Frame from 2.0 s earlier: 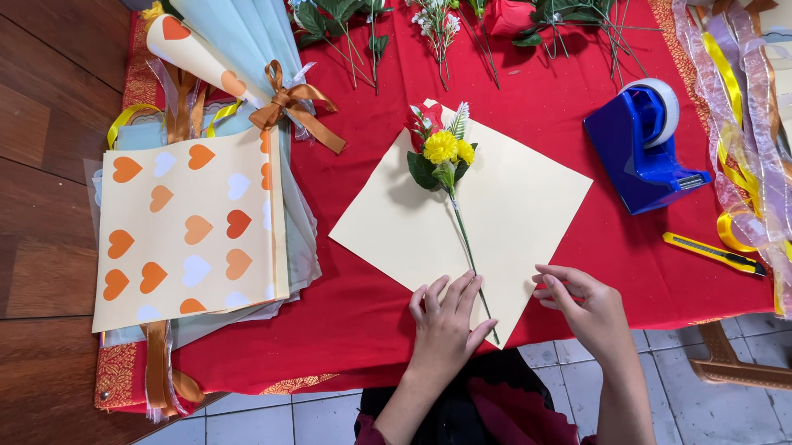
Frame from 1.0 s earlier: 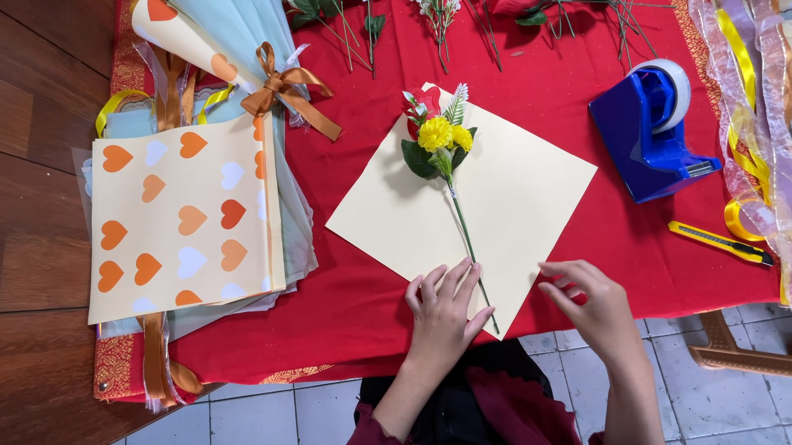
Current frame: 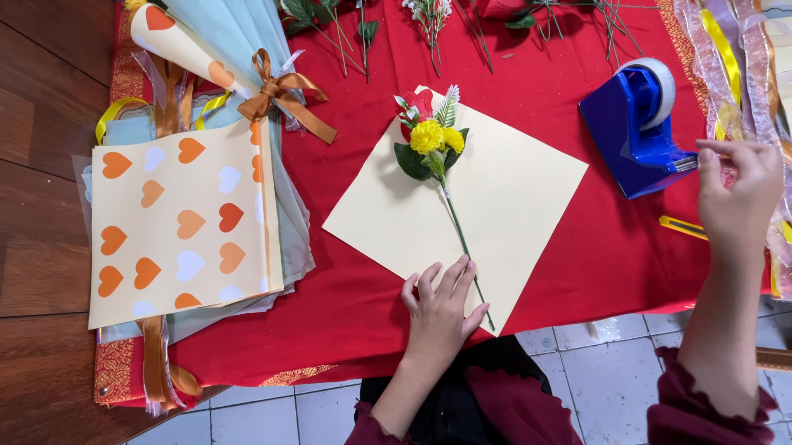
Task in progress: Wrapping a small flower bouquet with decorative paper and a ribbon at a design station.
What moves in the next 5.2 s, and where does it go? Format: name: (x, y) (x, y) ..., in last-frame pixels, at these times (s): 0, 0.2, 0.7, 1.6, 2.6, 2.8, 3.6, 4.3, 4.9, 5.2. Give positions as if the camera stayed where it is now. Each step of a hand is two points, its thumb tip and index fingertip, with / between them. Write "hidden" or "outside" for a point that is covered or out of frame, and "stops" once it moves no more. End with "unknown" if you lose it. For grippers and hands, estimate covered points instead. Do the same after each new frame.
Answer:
left hand: (486, 304)/(471, 266) (485, 301)/(472, 265) (485, 302)/(471, 265) (484, 302)/(472, 268) (484, 302)/(472, 268) (483, 302)/(472, 271) (480, 298)/(470, 266) (478, 301)/(470, 269) (455, 289)/(466, 267) (479, 305)/(490, 295)
right hand: (708, 149)/(703, 139) (688, 138)/(693, 140) (701, 145)/(698, 153) (694, 172)/(697, 176) (699, 164)/(742, 135) (695, 175)/(753, 142) (470, 252)/(470, 238) (468, 257)/(499, 215) (539, 243)/(540, 237) (557, 264)/(549, 259)

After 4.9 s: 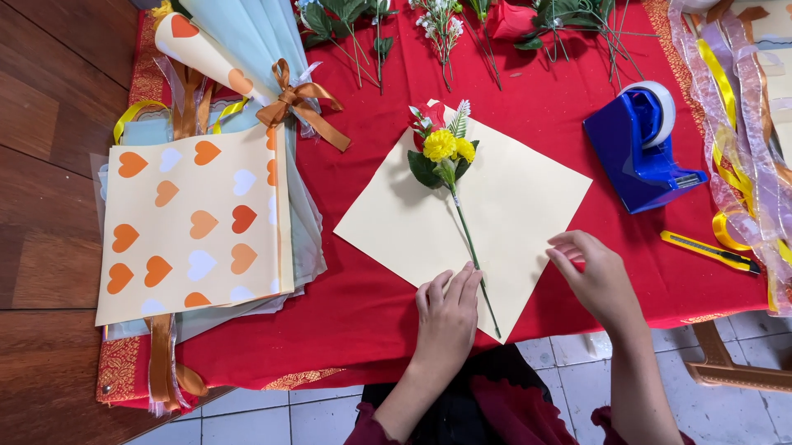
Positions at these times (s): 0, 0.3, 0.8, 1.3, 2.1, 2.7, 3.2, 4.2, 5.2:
left hand: (467, 296)/(478, 274) (491, 312)/(501, 302) (499, 323)/(501, 307) (507, 331)/(494, 321) (508, 332)/(496, 330) (492, 328)/(486, 331) (493, 331)/(490, 331) (481, 334)/(505, 301) (488, 333)/(502, 303)
right hand: (549, 252)/(550, 247) (567, 273)/(558, 269) (537, 280)/(540, 277) (532, 306)/(526, 298) (531, 305)/(525, 298) (554, 250)/(541, 241) (538, 218)/(537, 217) (523, 206)/(521, 195) (539, 330)/(498, 288)

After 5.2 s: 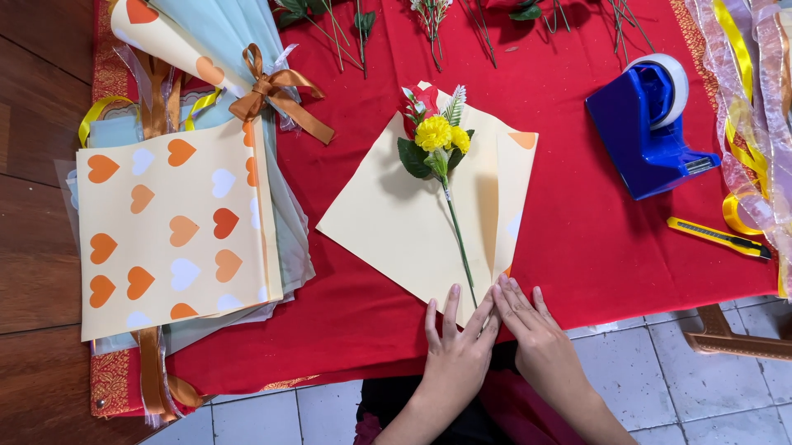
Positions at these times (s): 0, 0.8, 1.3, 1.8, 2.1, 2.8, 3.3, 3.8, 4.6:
left hand: (485, 335)/(499, 305) (504, 353)/(501, 305) (472, 353)/(494, 327) (490, 350)/(496, 333) (494, 341)/(499, 345) (488, 334)/(498, 326) (492, 327)/(501, 318) (490, 329)/(502, 317) (511, 334)/(502, 301)
right hand: (538, 328)/(495, 289) (568, 211)/(530, 168) (563, 190)/(533, 148) (552, 165)/(532, 154) (555, 156)/(532, 154) (533, 328)/(492, 302) (553, 281)/(498, 254) (568, 197)/(523, 161) (544, 161)/(524, 149)

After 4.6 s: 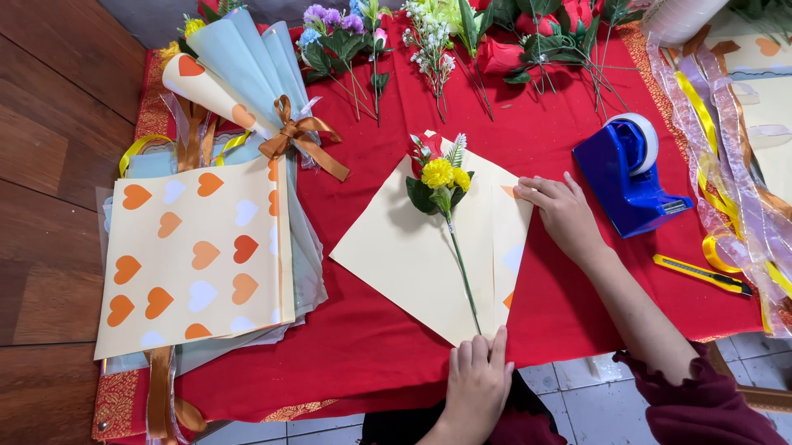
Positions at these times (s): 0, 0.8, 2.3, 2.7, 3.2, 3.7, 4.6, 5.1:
cream wrapping paper sheet with orange hearts: (449, 237) (450, 237) (428, 239) stops
small yellow and red flower bouquet: (442, 192) (442, 192) (442, 192) (442, 192) (442, 192) (408, 194) (408, 187) (408, 185)
left hand: (511, 362)/(502, 328) (490, 349)/(499, 330) (495, 352)/(475, 321) (485, 353)/(466, 315) (477, 367)/(478, 356) (472, 380)/(477, 353) (482, 387)/(475, 352) (485, 402)/(478, 373)
right hand: (537, 200)/(519, 190) (536, 215)/(515, 194) (438, 193)/(442, 171) (427, 193)/(434, 170) (422, 197)/(430, 170) (430, 180)/(433, 151) (476, 337)/(465, 318) (467, 347)/(466, 311)

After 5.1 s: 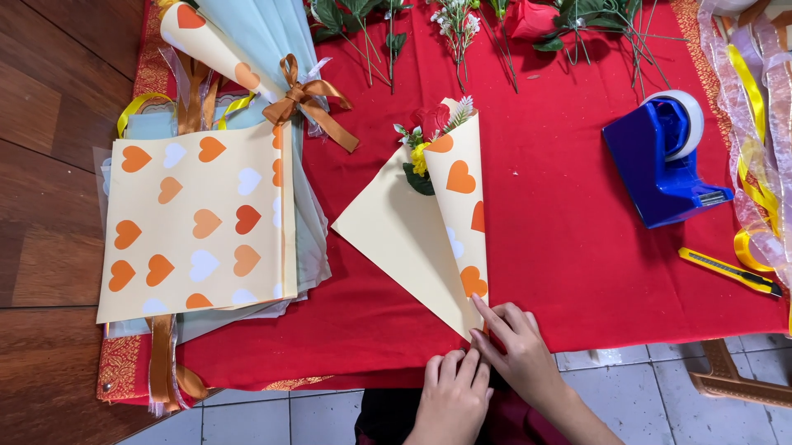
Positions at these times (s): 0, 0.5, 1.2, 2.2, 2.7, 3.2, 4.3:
cream wrapping paper sheet with orange hearts: (437, 215) (437, 216) (435, 215) (438, 211) (443, 194) stops
small yellow and red flower bouquet: (423, 161) (423, 162) (416, 164) (420, 159) (433, 139) (439, 141) (431, 140)
left hand: (489, 389)/(484, 360) (469, 283)/(460, 273) (463, 279)/(453, 262) (443, 267)/(423, 230) (435, 253)/(439, 228) (462, 346)/(477, 327) (465, 363)/(483, 327)
right hand: (475, 333)/(476, 297) (477, 332)/(474, 297) (484, 343)/(477, 316) (482, 348)/(476, 327) (482, 320)/(471, 302) (499, 317)/(476, 309) (730, 173)/(732, 175)

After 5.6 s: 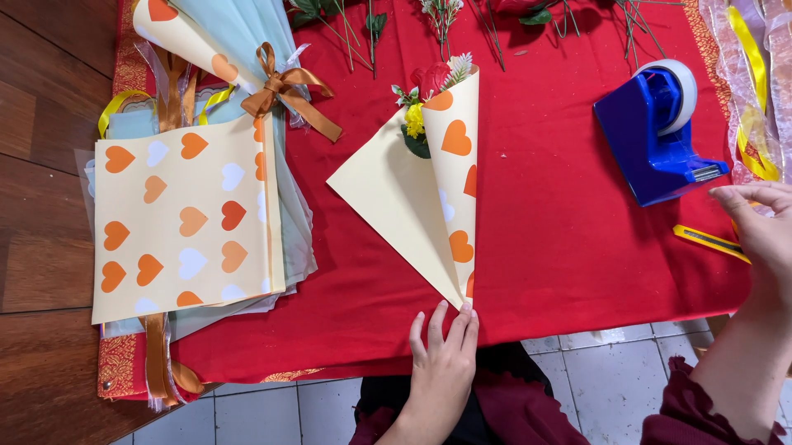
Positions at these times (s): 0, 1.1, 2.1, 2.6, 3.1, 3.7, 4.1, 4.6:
cream wrapping paper sheet with orange hearts: (428, 180) (429, 180) (424, 181) (422, 180) (422, 181) (450, 174) (468, 168) (473, 168)
small yellow and red flower bouquet: (418, 124) (418, 124) (418, 124) (418, 124) (418, 124) (421, 124) (436, 124) (438, 127)
left hand: (459, 344)/(472, 312) (459, 342)/(472, 311) (466, 334)/(472, 311) (466, 337)/(472, 312) (467, 338)/(472, 312) (453, 327)/(473, 298) (400, 241)/(409, 222) (425, 241)/(421, 202)
right hand: (717, 182)/(723, 189) (572, 259)/(577, 211) (461, 273)/(459, 280) (461, 271)/(461, 274) (505, 283)/(448, 275) (569, 283)/(514, 264) (534, 261)/(530, 245) (514, 244)/(505, 239)

